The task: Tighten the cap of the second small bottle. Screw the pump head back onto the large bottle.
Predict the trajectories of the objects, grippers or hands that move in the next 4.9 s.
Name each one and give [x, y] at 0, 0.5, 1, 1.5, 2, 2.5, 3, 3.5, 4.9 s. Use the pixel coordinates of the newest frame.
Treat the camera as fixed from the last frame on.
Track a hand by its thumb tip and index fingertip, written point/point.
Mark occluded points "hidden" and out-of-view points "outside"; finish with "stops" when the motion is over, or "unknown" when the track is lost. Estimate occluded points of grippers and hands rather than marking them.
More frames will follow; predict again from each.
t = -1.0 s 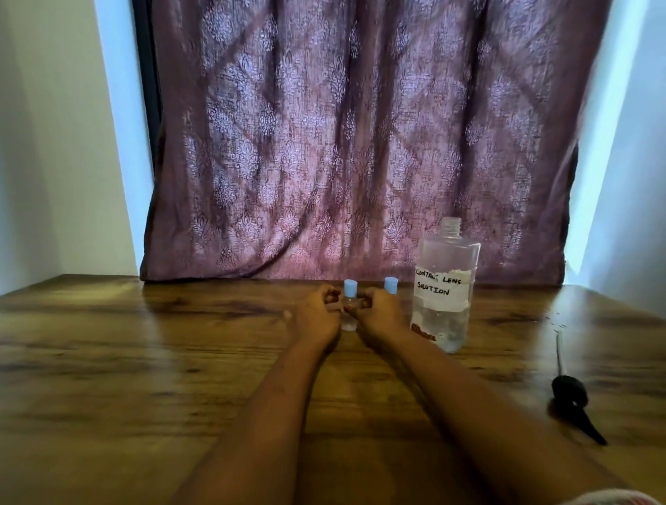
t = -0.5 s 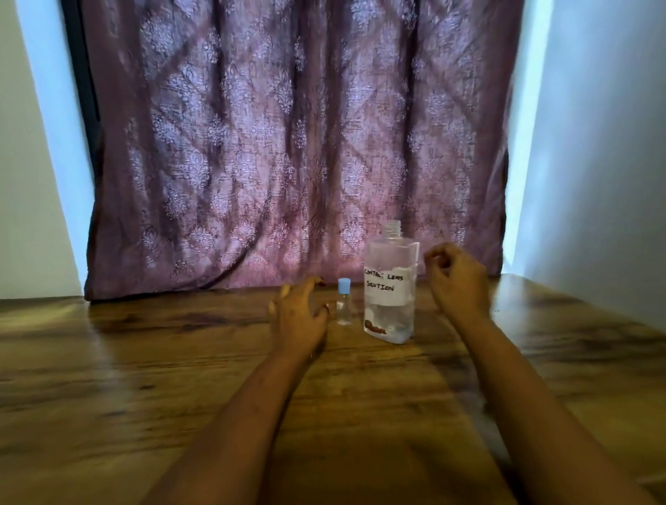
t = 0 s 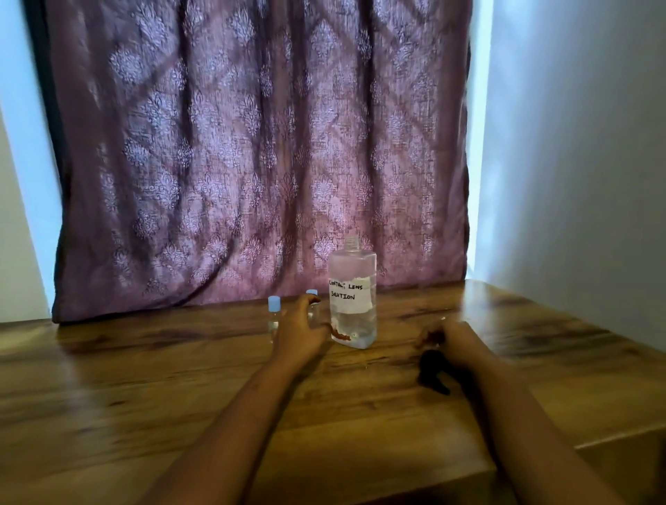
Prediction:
black pump head with dip tube: [433, 361] [399, 337] [429, 148] [415, 102] [412, 108] [370, 191] [367, 211] [369, 210] [356, 237]
left hand: [336, 323]/[321, 294] [374, 315]/[331, 286] [375, 319]/[349, 294] [368, 323]/[335, 294] [369, 323]/[337, 293] [373, 324]/[341, 291] [373, 324]/[344, 290] [379, 324]/[348, 291] [380, 308]/[355, 290]
right hand: [443, 350]/[427, 346] [414, 327]/[408, 325] [412, 173]/[417, 157] [391, 143]/[393, 133] [388, 146]/[391, 134] [360, 220]/[362, 221] [354, 230]/[351, 229] [357, 222]/[364, 207] [342, 244]/[359, 224]

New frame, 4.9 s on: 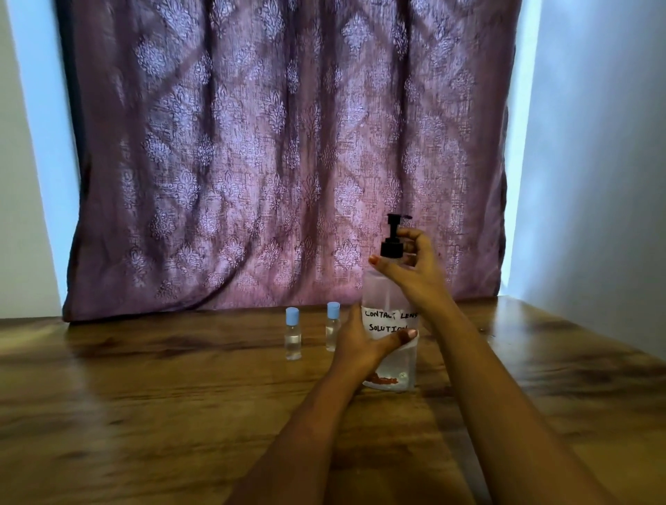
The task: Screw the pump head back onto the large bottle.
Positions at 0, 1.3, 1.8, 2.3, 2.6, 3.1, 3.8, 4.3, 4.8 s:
large clear bottle labeled contact lens solution: [390, 324] [390, 325] [390, 325] [392, 326] [389, 325] [389, 326] [389, 326] [418, 295] [424, 303]
black pump head with dip tube: [392, 248] [393, 250] [395, 250] [395, 252] [391, 251] [391, 251] [390, 251] [426, 236] [428, 242]
left hand: [415, 331]/[384, 307] [413, 332]/[380, 308] [415, 332]/[381, 306] [414, 333]/[382, 307] [412, 332]/[380, 307] [413, 334]/[382, 309] [421, 332]/[378, 309] [396, 348]/[360, 296] [371, 341]/[360, 312]
right hand: [374, 255]/[393, 232] [378, 254]/[396, 238] [377, 253]/[397, 241] [376, 255]/[397, 243] [386, 255]/[384, 243] [388, 251]/[382, 245] [382, 269]/[385, 248] [403, 300]/[426, 276] [412, 300]/[437, 282]

